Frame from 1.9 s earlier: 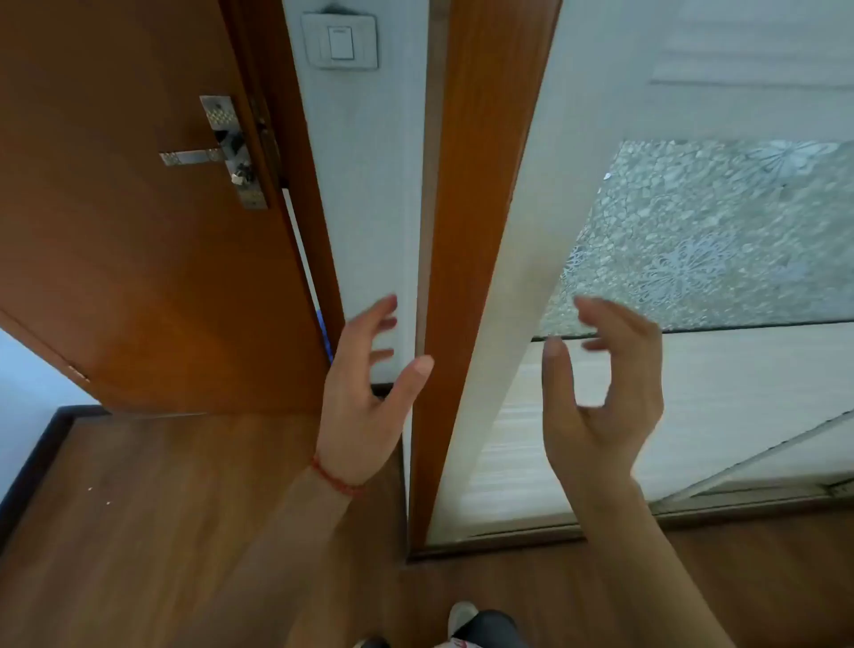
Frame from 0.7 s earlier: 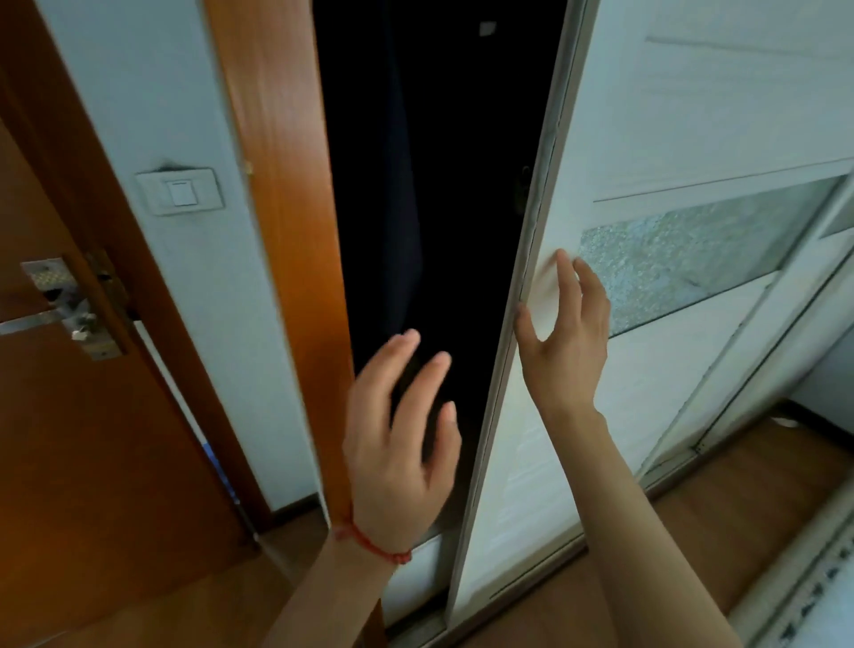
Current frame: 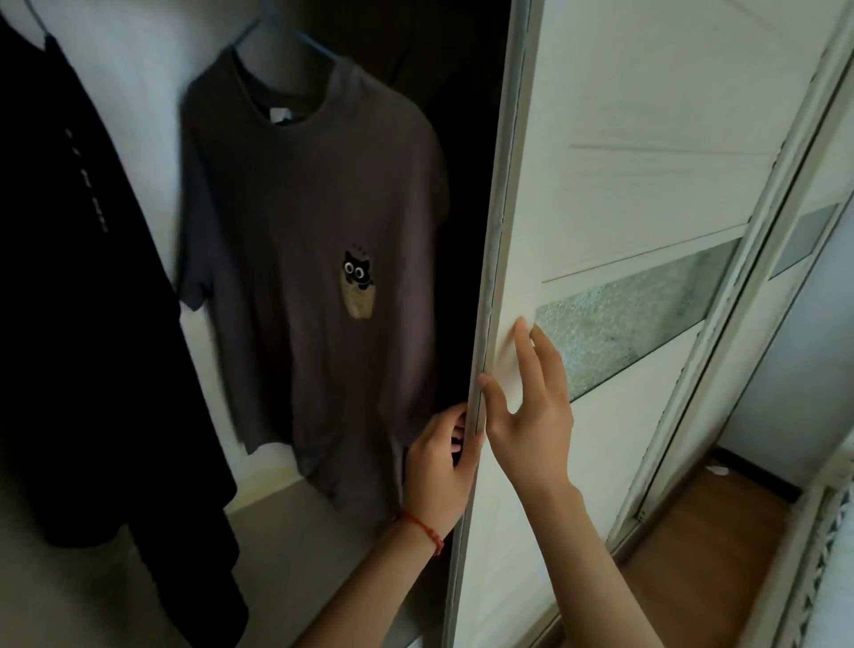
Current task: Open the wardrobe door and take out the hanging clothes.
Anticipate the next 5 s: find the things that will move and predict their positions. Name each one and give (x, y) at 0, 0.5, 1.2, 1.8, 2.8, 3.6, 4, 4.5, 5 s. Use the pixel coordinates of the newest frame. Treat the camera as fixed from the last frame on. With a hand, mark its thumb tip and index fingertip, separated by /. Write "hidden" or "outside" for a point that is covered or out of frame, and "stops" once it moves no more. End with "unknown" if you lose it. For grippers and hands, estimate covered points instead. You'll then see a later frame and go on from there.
white sliding wardrobe door: (643, 310) (702, 286) (721, 242) stops
navy sweatshirt on purple hanger: hidden (469, 220) (456, 281) (482, 249) (469, 217) (615, 368) (803, 552) outside hidden
black drawstring pants on purple hanger: (460, 240) (460, 240) (460, 240) (460, 240) (555, 179) (792, 329) outside hidden hidden
left hand: (492, 428)/(475, 402) (530, 270)/(521, 253) (480, 69)/(459, 52) (488, 92)/(484, 98) (497, 0)/(511, 27) (630, 207)/(649, 226) outside unknown
right hand: (485, 367)/(520, 317) (583, 329)/(609, 288) (619, 317)/(644, 279) (574, 83)/(581, 53) (562, 83)/(573, 98) (838, 242)/(824, 260) outside unknown

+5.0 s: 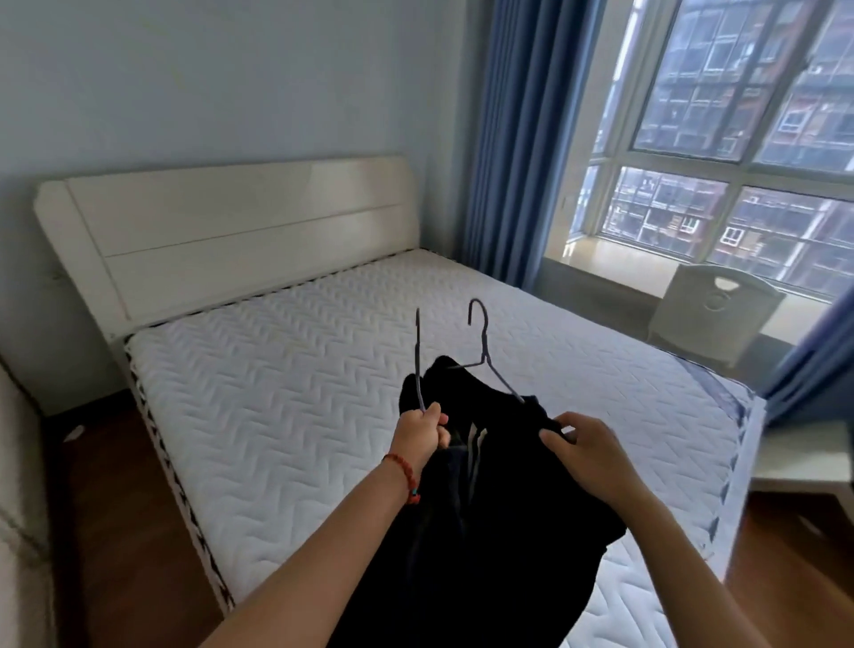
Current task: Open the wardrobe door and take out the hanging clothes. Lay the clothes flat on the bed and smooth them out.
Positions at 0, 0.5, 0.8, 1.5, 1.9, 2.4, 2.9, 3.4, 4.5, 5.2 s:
navy sweatshirt on purple hanger: (420, 561) (405, 638) hidden hidden hidden hidden hidden hidden hidden hidden
black drawstring pants on purple hanger: (534, 541) (490, 611) (400, 582) stops
left hand: (433, 401)/(446, 422) (392, 513)/(395, 509) (77, 561)/(79, 543) unknown
right hand: (539, 428)/(538, 430) (467, 504)/(465, 492) (214, 506)/(214, 489) unknown

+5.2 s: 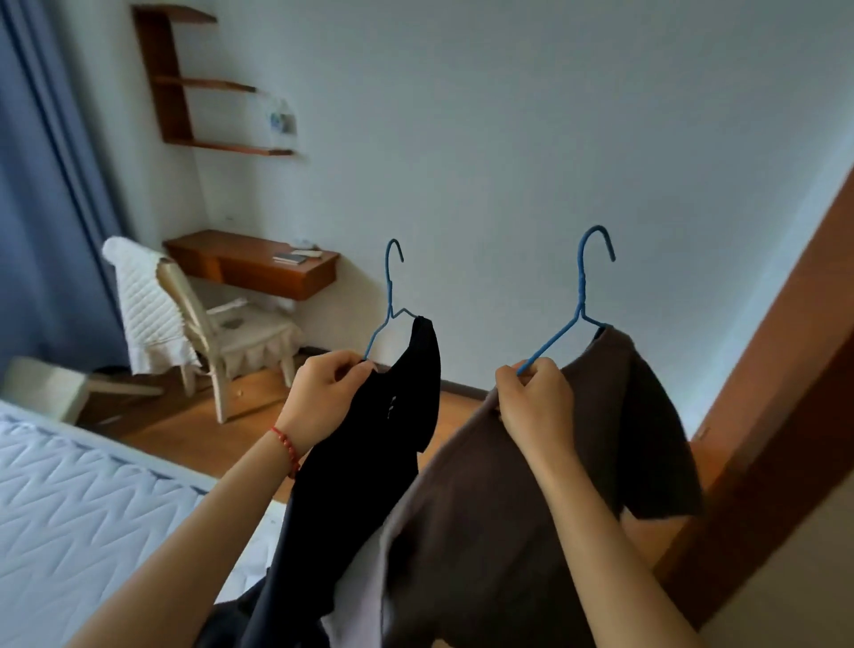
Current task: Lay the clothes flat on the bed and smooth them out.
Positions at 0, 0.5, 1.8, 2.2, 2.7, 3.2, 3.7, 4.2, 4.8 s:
gray cat T-shirt on blue hanger: (507, 548) (458, 530) (500, 356) (471, 313) (421, 295) (325, 308) (236, 309) (142, 309) (7, 347)
black Li-Ning T-shirt on blue hanger: (354, 488) (303, 593) hidden hidden hidden hidden hidden hidden hidden
left hand: (369, 362)/(377, 377) (309, 457)/(313, 463) (458, 242)/(457, 240) (433, 217)/(434, 215) (369, 222)/(369, 220) (273, 228)/(271, 229) (153, 247)/(156, 248) (56, 249)/(55, 253) outside
right hand: (504, 361)/(510, 365) (484, 373)/(488, 392) (563, 262)/(564, 271) (515, 222)/(516, 230) (440, 204)/(438, 212) (337, 210)/(336, 215) (236, 207)/(235, 216) (117, 212)/(123, 216) outside

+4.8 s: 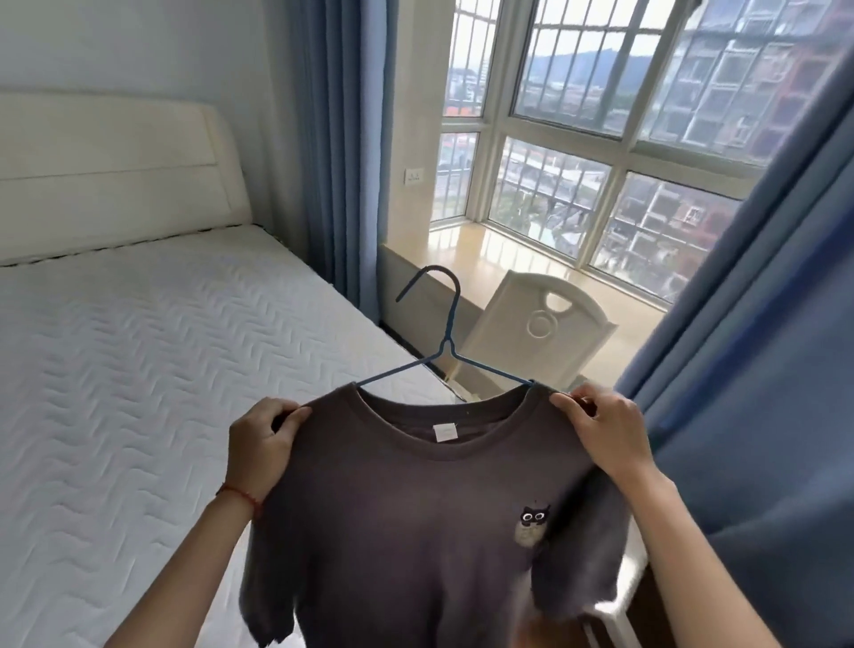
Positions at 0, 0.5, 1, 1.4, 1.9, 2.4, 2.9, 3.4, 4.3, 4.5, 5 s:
gray cat T-shirt on blue hanger: (420, 548) (426, 433) (400, 396) (378, 432) (379, 445) stops
left hand: (304, 408)/(302, 412) (322, 334)/(320, 338) (310, 309)/(307, 316) (297, 363)/(287, 363) (383, 427)/(370, 434) (382, 441)/(368, 428) (382, 442)/(368, 430) (283, 438)/(265, 443) (238, 468)/(249, 472) (250, 451)/(263, 451) (234, 481)/(237, 476)
right hand: (553, 391)/(565, 400) (487, 296)/(491, 301) (430, 282)/(431, 286) (398, 331)/(395, 329) (446, 380)/(448, 374) (458, 369)/(460, 373) (375, 413)/(372, 403) stops

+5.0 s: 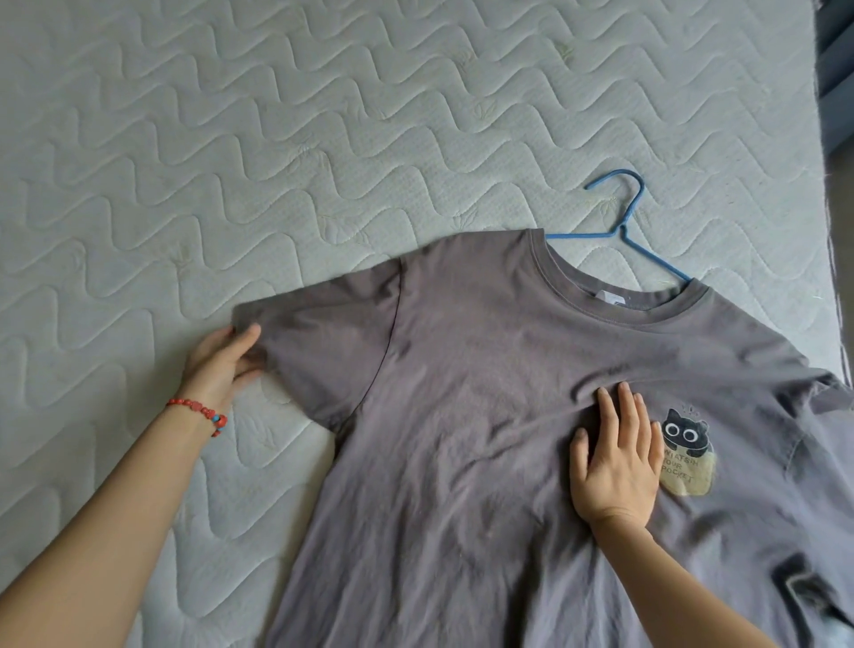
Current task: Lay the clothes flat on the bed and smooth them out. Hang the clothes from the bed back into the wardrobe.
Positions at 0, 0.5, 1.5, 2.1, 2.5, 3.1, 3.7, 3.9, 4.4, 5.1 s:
gray cat T-shirt on blue hanger: (540, 474) (536, 473) (544, 536) (543, 558) (563, 587) (544, 589) stops
left hand: (260, 325)/(265, 324) (281, 367)/(281, 361) (320, 580)/(291, 558) (300, 632)/outside outside outside outside outside outside outside
right hand: (582, 428)/(603, 392) (582, 429)/(602, 392) outside/(668, 606) outside outside outside outside outside outside outside

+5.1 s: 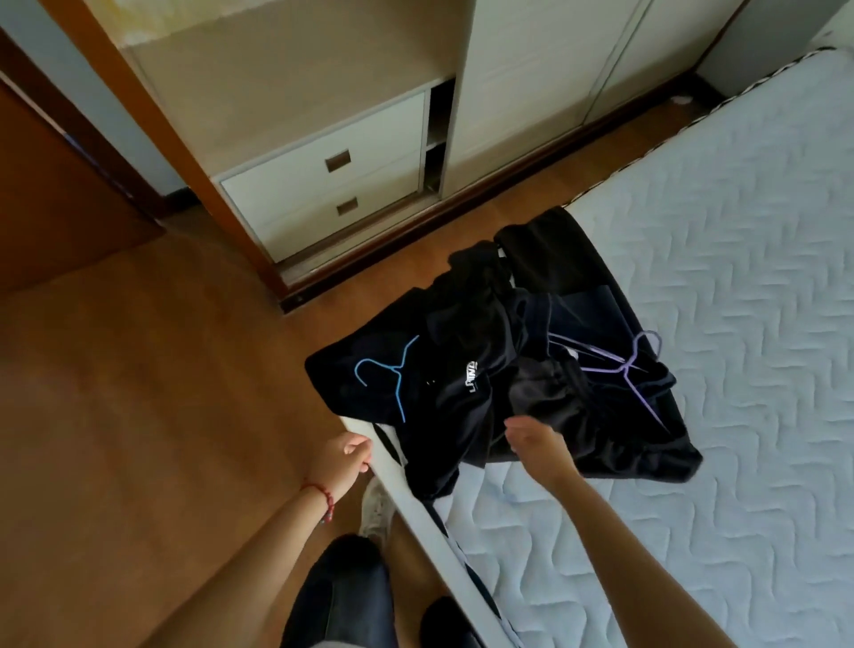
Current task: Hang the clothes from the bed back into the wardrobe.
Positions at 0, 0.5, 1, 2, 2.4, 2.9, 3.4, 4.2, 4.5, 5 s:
black Li-Ning T-shirt on blue hanger: (451, 374) (451, 374) (448, 387) (321, 391) outside hidden hidden outside outside outside
left hand: (370, 438)/(375, 442) (399, 434)/(395, 435) (393, 408)/(397, 418) outside unknown
right hand: (513, 435)/(499, 438) (420, 306)/(417, 297) (437, 326)/(433, 320) (574, 127)/(566, 122) unknown

